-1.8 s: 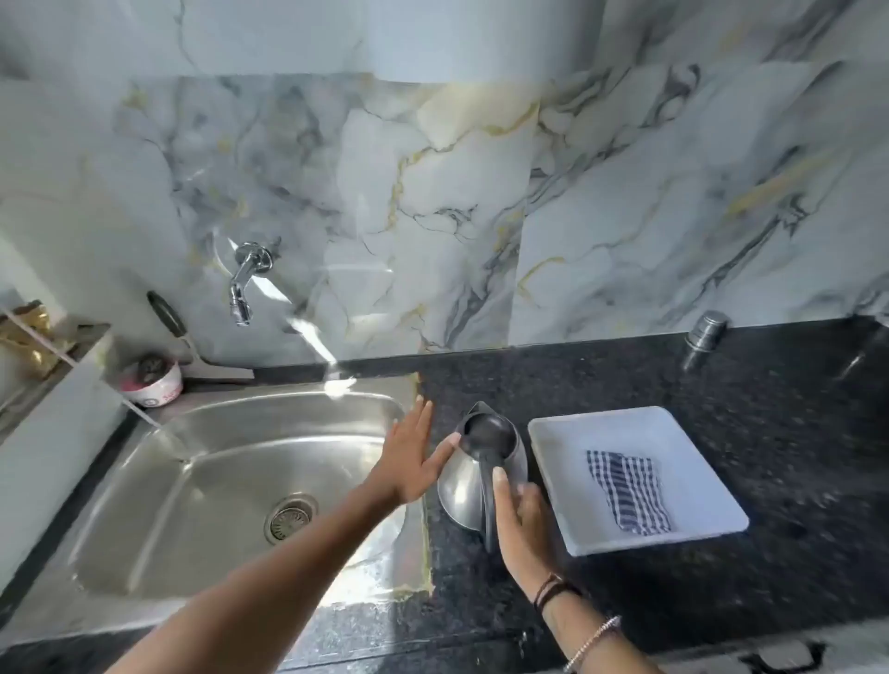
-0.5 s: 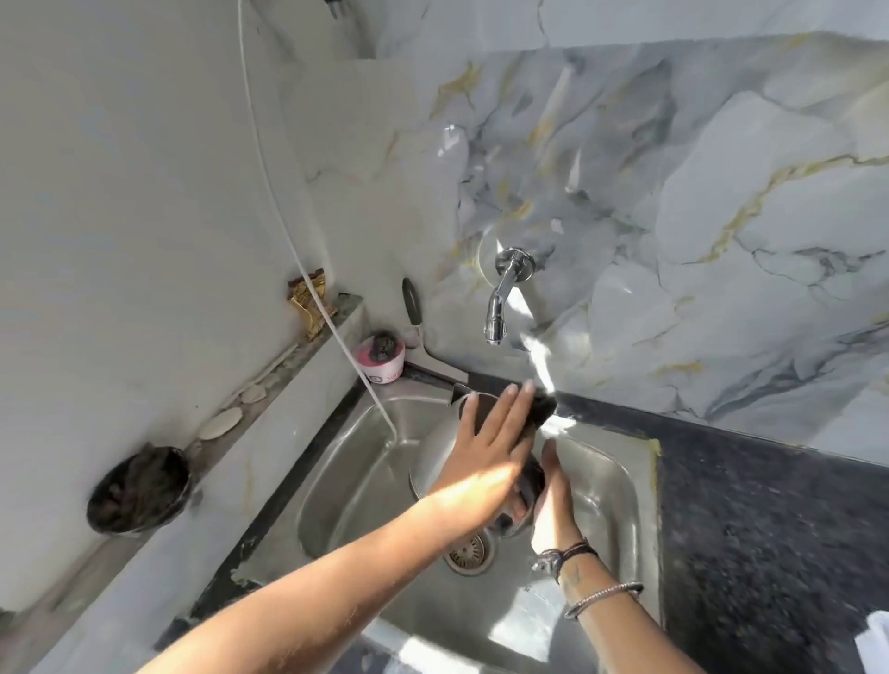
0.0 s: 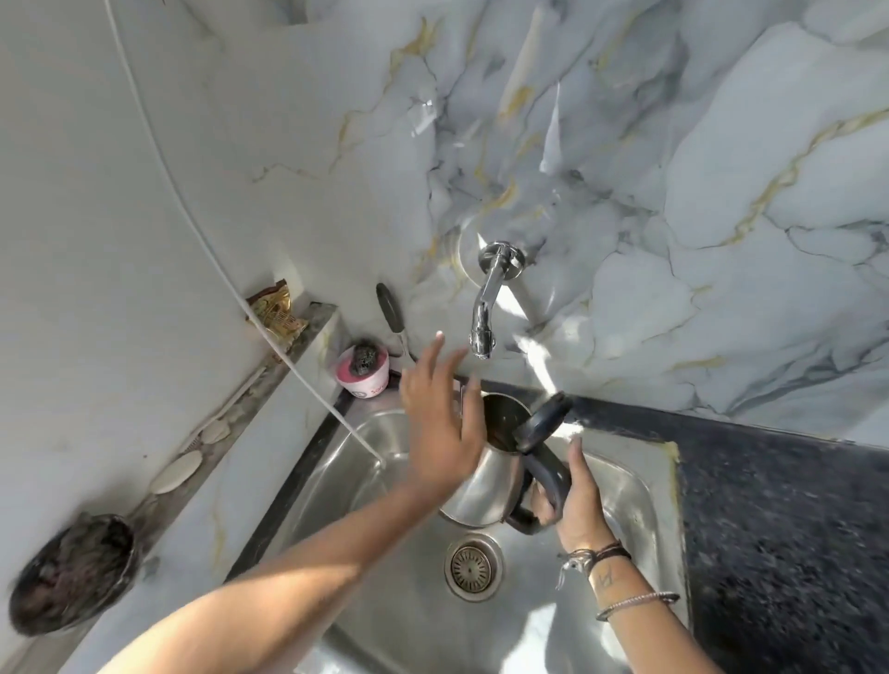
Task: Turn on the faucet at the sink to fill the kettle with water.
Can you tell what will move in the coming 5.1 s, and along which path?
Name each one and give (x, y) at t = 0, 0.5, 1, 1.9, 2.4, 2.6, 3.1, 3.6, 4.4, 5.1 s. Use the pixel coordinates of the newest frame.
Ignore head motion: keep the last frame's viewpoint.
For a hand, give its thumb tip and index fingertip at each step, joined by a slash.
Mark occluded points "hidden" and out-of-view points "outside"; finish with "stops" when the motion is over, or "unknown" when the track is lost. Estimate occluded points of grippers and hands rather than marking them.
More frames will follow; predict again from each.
steel kettle with black handle: (493, 466) (478, 435) (479, 427) (490, 431) (492, 433) (492, 434) (493, 438) stops
left hand: (476, 379)/(466, 349) (499, 345)/(487, 363) (474, 341)/(459, 282) (435, 317)/(410, 258) (433, 320)/(409, 264) (432, 321)/(411, 268) (435, 328)/(418, 279) (430, 321)/(423, 281) (448, 324)/(430, 279) (491, 344)/(501, 336)
right hand: (568, 435)/(517, 460) (549, 394)/(506, 415) (548, 389)/(512, 397) (565, 391)/(529, 400) (564, 389)/(526, 405) (563, 389)/(526, 407) (563, 391)/(526, 409) (563, 393)/(526, 411) (564, 396)/(527, 412) (566, 398)/(527, 419)

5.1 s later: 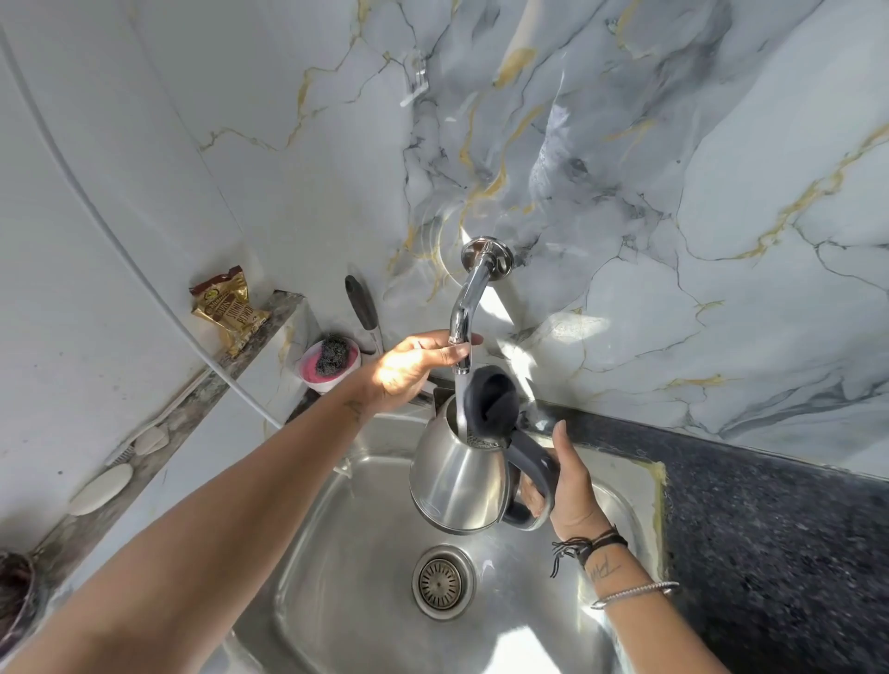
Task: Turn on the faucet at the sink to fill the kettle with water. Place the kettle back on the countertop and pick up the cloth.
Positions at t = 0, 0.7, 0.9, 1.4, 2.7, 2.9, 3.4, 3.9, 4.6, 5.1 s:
steel kettle with black handle: (471, 463) (475, 466) (484, 472) (551, 543) outside outside outside outside outside outside
blue and white checkered cloth: hidden hidden hidden outside outside outside outside outside outside (771, 620)
left hand: (470, 357)/(481, 347) (497, 351)/(458, 371) (485, 350)/(444, 348) (544, 497)/(518, 444) outside outside outside outside outside outside
right hand: (551, 420)/(507, 437) (554, 422)/(512, 435) (562, 431)/(527, 494) (656, 514)/(623, 595) outside outside outside outside outside outside

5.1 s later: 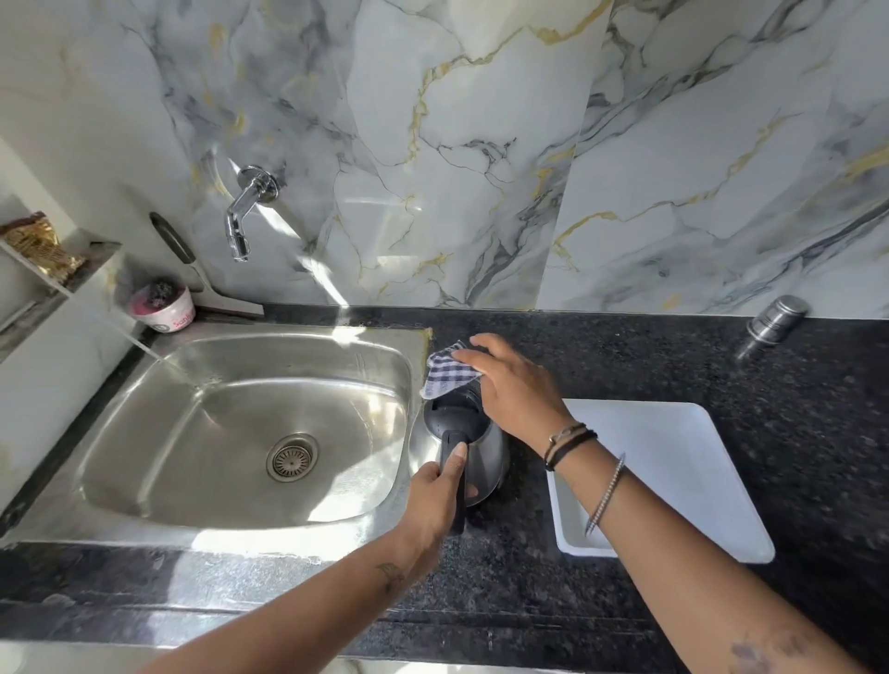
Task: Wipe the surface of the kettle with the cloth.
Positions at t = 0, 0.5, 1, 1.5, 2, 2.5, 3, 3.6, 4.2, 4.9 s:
steel kettle with black handle: (460, 447) (452, 429) (392, 411) (432, 417) (466, 439) (472, 451) (474, 444) (476, 432) (500, 439) (496, 437)
blue and white checkered cloth: (451, 371) (536, 371) (526, 355) (525, 357) (543, 377) (466, 398) (455, 382) (518, 369) (556, 450) (547, 453)
left hand: (460, 444)/(468, 473) (409, 418)/(438, 438) (325, 414)/(355, 416) (389, 409)/(420, 423) (477, 443)/(475, 483) (482, 460)/(434, 434) (485, 460)/(444, 435) (486, 457)/(440, 423) (477, 447)/(481, 375) (486, 389)/(498, 382)
right hand: (490, 371)/(458, 349) (557, 370)/(537, 344) (529, 348)/(509, 323) (528, 349)/(508, 323) (569, 386)/(548, 353) (500, 433)/(460, 406) (502, 403)/(448, 376) (540, 398)/(520, 362) (585, 469)/(578, 423) (531, 461)/(558, 440)

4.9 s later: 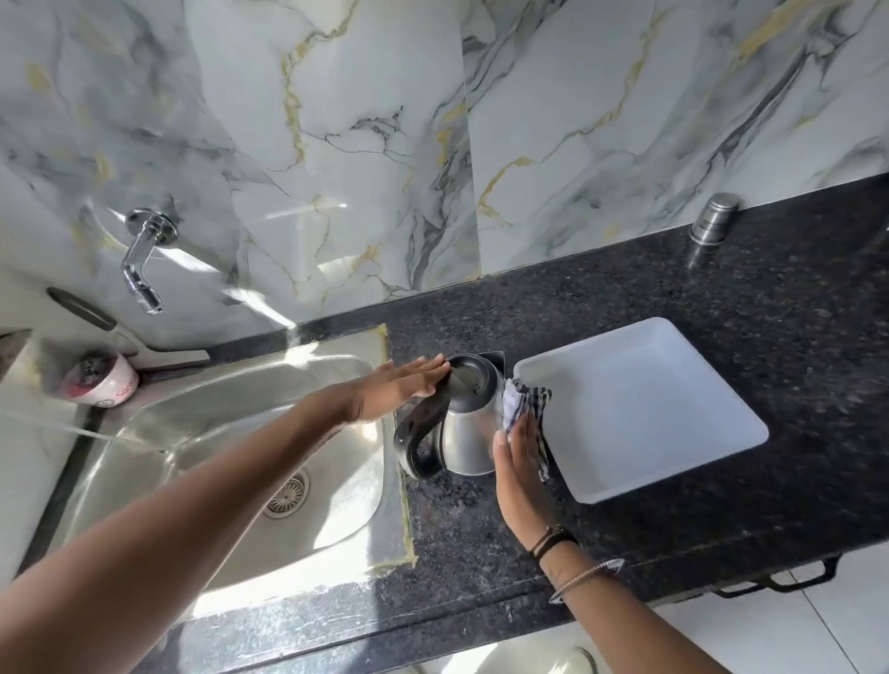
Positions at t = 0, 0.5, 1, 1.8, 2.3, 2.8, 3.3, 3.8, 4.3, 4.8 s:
steel kettle with black handle: (463, 417) (453, 419) (457, 398) (455, 418) (463, 415) (456, 417) (456, 419) (440, 427) (441, 424) (430, 426)
blue and white checkered cloth: (525, 414) (504, 406) (436, 428) (509, 405) (517, 395) (508, 415) (528, 427) (544, 451) (534, 411) (479, 433)
left hand: (435, 374)/(450, 361) (448, 351)/(451, 356) (461, 357)/(448, 351) (457, 403)/(450, 363) (430, 434)/(452, 360) (416, 431)/(447, 358) (403, 426)/(444, 360) (376, 381)/(438, 372) (423, 348)/(407, 367) (421, 398)/(403, 342)
right hand: (500, 431)/(526, 401) (471, 468)/(492, 424) (439, 500)/(406, 463) (480, 426)/(494, 387) (498, 408)/(514, 379) (485, 418)/(507, 389) (536, 429)/(529, 415) (540, 440)/(534, 428) (534, 410)/(532, 392) (494, 401)/(473, 395)

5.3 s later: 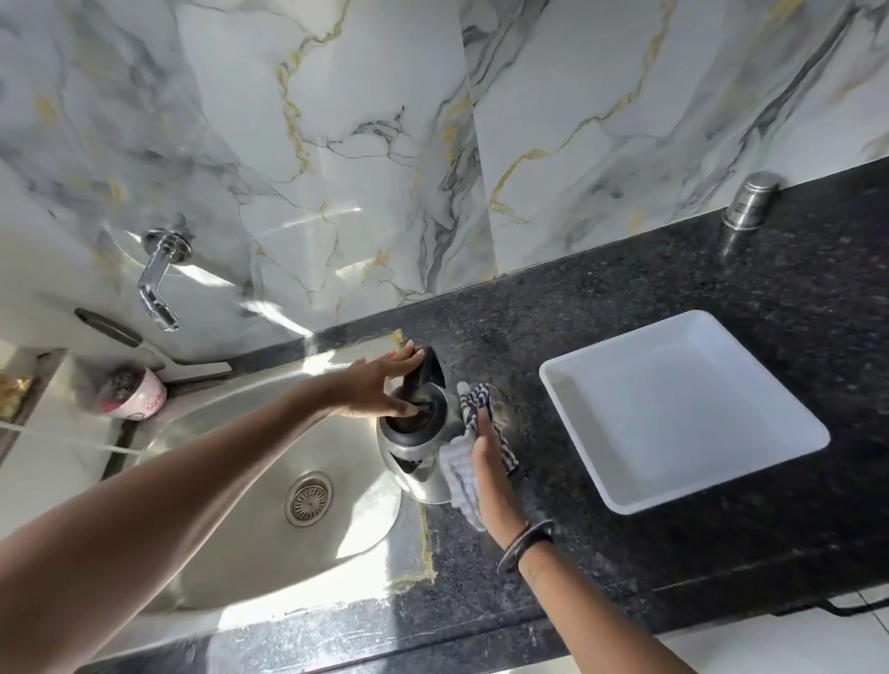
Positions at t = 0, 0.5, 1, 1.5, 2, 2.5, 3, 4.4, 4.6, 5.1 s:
steel kettle with black handle: (422, 439) (421, 440) (412, 434) (423, 441) (417, 438) (422, 444) (424, 445) (461, 452) stops
blue and white checkered cloth: (471, 453) (446, 426) (444, 437) (467, 439) (438, 479) (480, 483) (537, 493) (528, 434) (539, 381) (464, 398)
left hand: (414, 410)/(425, 346) (416, 411)/(426, 347) (415, 414)/(431, 348) (415, 414)/(430, 349) (416, 413)/(431, 349) (420, 409)/(431, 352) (398, 383)/(445, 359) (430, 433)/(406, 417) stops
right hand: (474, 433)/(481, 406) (462, 390)/(441, 371) (467, 409)/(444, 382) (476, 394)/(469, 395) (454, 438)/(482, 438) (501, 464)/(486, 460) (597, 433)/(545, 422) (488, 418)/(476, 445) (528, 369)/(517, 344) (463, 424)/(461, 379)

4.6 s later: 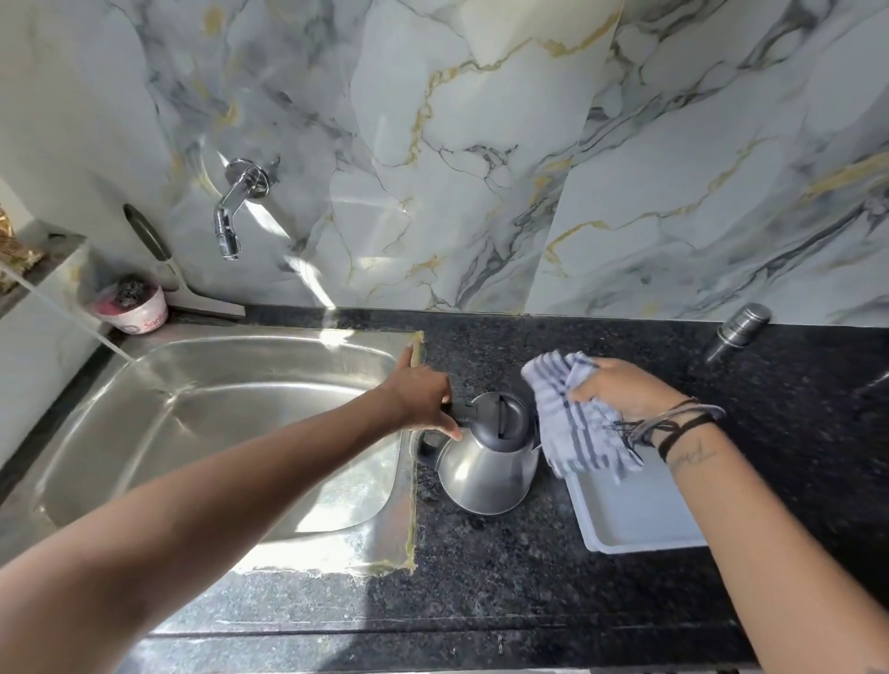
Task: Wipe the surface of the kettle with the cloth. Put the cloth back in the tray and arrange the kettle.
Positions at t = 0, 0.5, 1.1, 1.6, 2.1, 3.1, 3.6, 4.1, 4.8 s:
blue and white checkered cloth: (576, 414) (505, 409) (560, 436) (508, 410) (530, 441) (645, 469) (614, 472) (664, 477) (647, 461)
left hand: (466, 431)/(440, 413) (466, 432)/(443, 413) (468, 432)/(443, 417) (466, 430)/(446, 415) (467, 430)/(448, 415) (636, 442)/(624, 447) (590, 452)/(570, 441) (640, 490)/(679, 472) (642, 478)/(638, 462)
right hand: (572, 401)/(562, 377) (500, 432)/(503, 392) (560, 385)/(541, 414) (476, 440)/(501, 393) (529, 477)/(485, 452) (708, 407)/(626, 406) (641, 461)/(626, 462) (660, 440)/(623, 441) (651, 467)/(645, 446)

